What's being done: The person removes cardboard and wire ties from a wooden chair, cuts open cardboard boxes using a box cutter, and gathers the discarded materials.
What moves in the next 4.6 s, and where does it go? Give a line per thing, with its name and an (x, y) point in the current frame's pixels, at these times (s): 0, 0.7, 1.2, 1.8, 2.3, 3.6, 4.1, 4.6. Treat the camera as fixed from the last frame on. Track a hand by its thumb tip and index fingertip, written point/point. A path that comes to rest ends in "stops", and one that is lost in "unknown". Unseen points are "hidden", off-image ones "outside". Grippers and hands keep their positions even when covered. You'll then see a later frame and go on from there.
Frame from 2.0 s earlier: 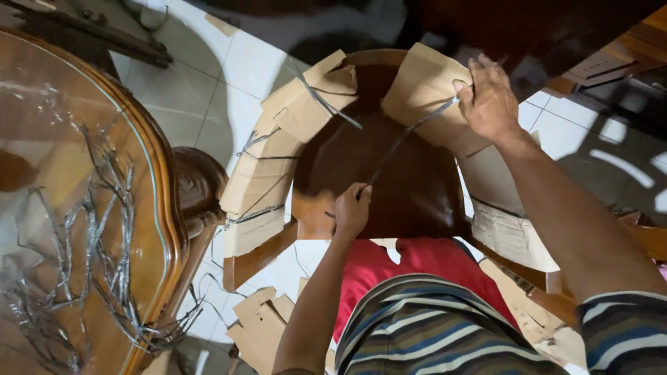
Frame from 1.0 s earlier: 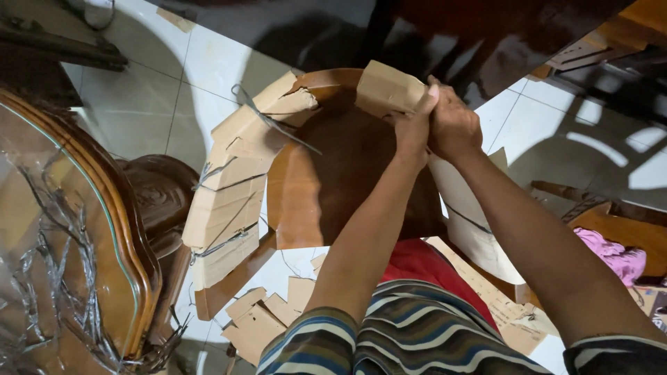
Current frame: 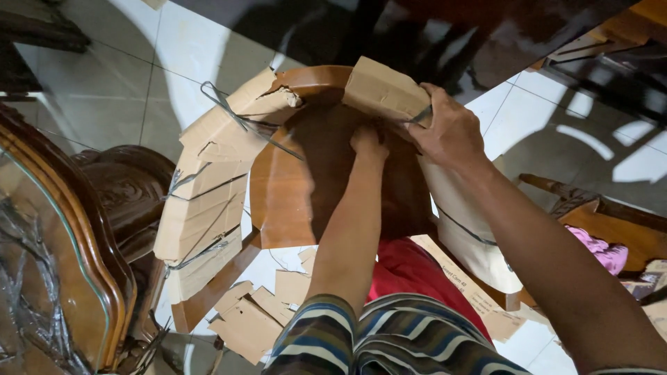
wooden armchair wrapped in cardboard: (339, 177) (339, 177) (339, 177) (342, 176) (354, 177) (345, 173) (334, 172) (360, 157)
gray plastic tie: (421, 115) (422, 121) (422, 122) (419, 118) hidden hidden hidden (424, 95)
folded brown cardboard piece: (391, 96) (391, 101) (390, 100) (395, 96) (412, 90) (405, 127) (405, 126) (442, 95)
left hand: (390, 146)/(374, 135) (378, 135)/(383, 135) (375, 141)/(377, 146) (369, 121)/(351, 143) (470, 77)/(414, 89) (428, 124)/(392, 130) (431, 126)/(382, 138) (460, 91)/(418, 92)
right hand: (408, 125)/(425, 86) (400, 121)/(427, 91) (398, 123)/(425, 91) (408, 123)/(431, 88) (425, 129)/(431, 93) (443, 76)/(422, 86) (385, 108)/(381, 106) (428, 87)/(427, 96)

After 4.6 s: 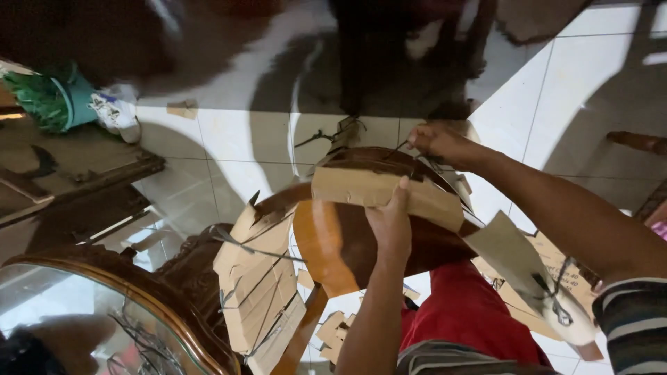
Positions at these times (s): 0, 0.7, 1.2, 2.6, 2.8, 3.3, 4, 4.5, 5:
wooden armchair wrapped in cardboard: (365, 224) (367, 235) (363, 238) (367, 246) stops
gray plastic tie: (406, 146) (399, 172) (398, 173) (416, 159) (415, 163) (406, 168) (411, 168) (401, 176) (406, 181)
folded brown cardboard piece: (386, 196) (377, 201) (368, 208) (374, 219) stops
left hand: (410, 176)/(380, 172) (389, 188)/(382, 208) (387, 192)/(378, 195) (384, 158)/(384, 155) (395, 158)/(397, 150) (406, 163)/(409, 151) (397, 164)/(395, 162) (379, 167)/(367, 154) (416, 191)/(398, 182)
right hand: (407, 138)/(410, 146) (403, 152)/(405, 160) (406, 156)/(413, 155) (458, 137)/(446, 150) (440, 155)/(426, 169) (416, 160)/(403, 173) (410, 181)/(410, 164) (410, 181)/(418, 185) (406, 174)/(406, 178)

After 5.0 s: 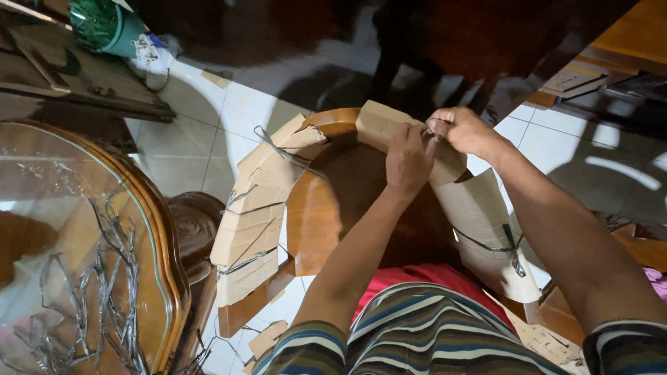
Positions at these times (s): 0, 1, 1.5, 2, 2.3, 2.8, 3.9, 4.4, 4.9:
gray plastic tie: (429, 131) (429, 131) (428, 132) (438, 134) (433, 135) (436, 121) (444, 123) (440, 123) (438, 131)
left hand: (435, 140)/(424, 129) (433, 136)/(425, 137) (434, 138)/(427, 136) (434, 148)/(426, 151) (430, 154)/(420, 158) (429, 126)/(433, 131) (427, 114)/(433, 122) (433, 128)/(438, 123) (432, 126)/(432, 122)
right hand: (430, 127)/(428, 133) (436, 125)/(431, 132) (436, 125)/(431, 132) (440, 121)/(444, 122) (446, 132)/(449, 140) (448, 100)/(448, 118) (475, 100)/(470, 117) (476, 98)/(462, 93) (448, 125)/(440, 129)

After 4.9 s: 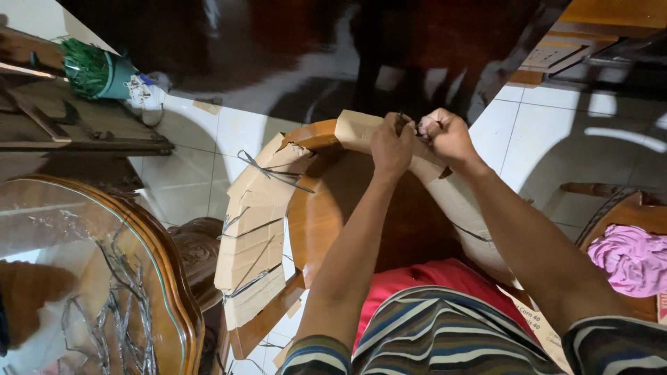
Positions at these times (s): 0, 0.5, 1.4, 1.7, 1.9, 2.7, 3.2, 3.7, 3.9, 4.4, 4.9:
wooden armchair wrapped in cardboard: (367, 211) (367, 211) (367, 211) (367, 211) (367, 211) (367, 211) (367, 211) (374, 211) (374, 211) (359, 220) (352, 218)
gray plastic tie: (417, 129) (415, 126) (414, 130) (419, 129) (421, 129) (414, 131) (409, 135) (399, 130) stops
left hand: (410, 126)/(410, 122) (407, 129)/(400, 112) (402, 132)/(405, 134) (410, 132)/(406, 135) (410, 133)/(406, 139) (414, 145)/(407, 143) (406, 150)/(403, 152) (415, 245)/(409, 237) (383, 269)/(378, 262) (338, 324)/(338, 322) (331, 364)/(331, 362)
right hand: (427, 122)/(420, 127) (413, 122)/(409, 121) (414, 130)/(408, 132) (415, 127)/(409, 129) (414, 129)/(411, 131) (414, 117)/(414, 125) (410, 117)/(415, 113) (444, 152)/(458, 115) (455, 205)/(482, 169) (450, 198)/(484, 187) (469, 214)/(510, 201)

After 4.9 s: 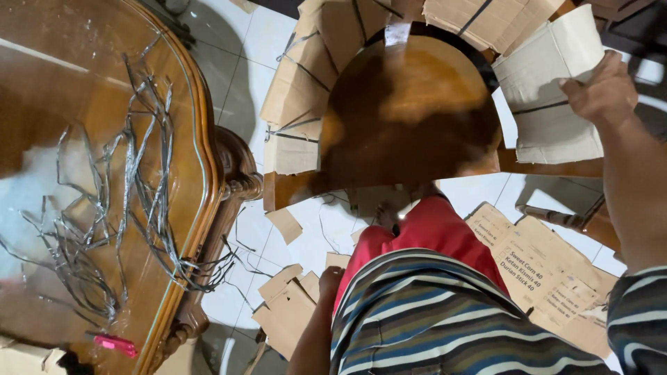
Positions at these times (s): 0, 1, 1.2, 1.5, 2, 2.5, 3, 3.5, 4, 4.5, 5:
wooden armchair wrapped in cardboard: (406, 99) (421, 100) (421, 102) (422, 101) (406, 105) stops
left hand: (343, 267)/(340, 270) (354, 239)/(354, 240) (360, 232)/(361, 233) (360, 238)/(360, 238) (359, 246)/(357, 246) (357, 250)/(354, 248) (358, 246)/(358, 244) (355, 250)/(355, 248) (354, 254)/(354, 251) (352, 251)/(344, 246) (290, 169)/(262, 173)
right hand: (558, 76)/(609, 62) (550, 76)/(603, 53) (559, 72)/(603, 46) (552, 73)/(605, 41) (547, 62)/(606, 19) (578, 105)/(627, 92) (576, 103)/(614, 110) (578, 102)/(626, 99) (573, 101)/(609, 142) (578, 103)/(639, 92) (583, 106)/(617, 113)

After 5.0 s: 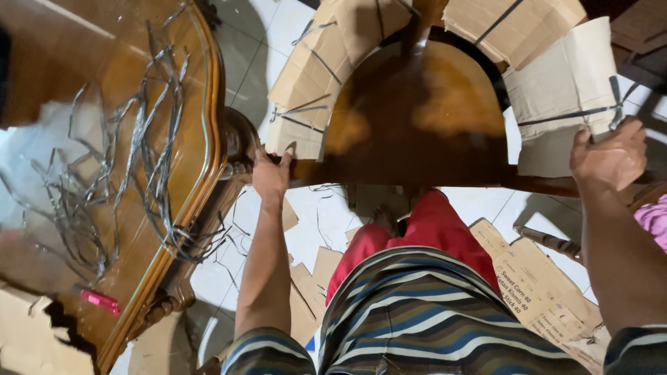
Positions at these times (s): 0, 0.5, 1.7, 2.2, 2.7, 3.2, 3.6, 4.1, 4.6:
left hand: (290, 151)/(262, 151) (288, 149)/(267, 159) (370, 319)/(365, 318) (378, 313)/(374, 313) (364, 359)/(362, 355) (312, 362)/(309, 357) (310, 360)/(309, 352) (332, 352)/(328, 343) (345, 340)/(340, 327)
right hand: (589, 126)/(621, 137) (582, 126)/(616, 140) (583, 126)/(620, 124) (557, 134)/(553, 147) (516, 214)/(525, 223) (373, 331)/(380, 317) (396, 344)/(403, 334) (411, 351)/(415, 343) (421, 356)/(424, 349)

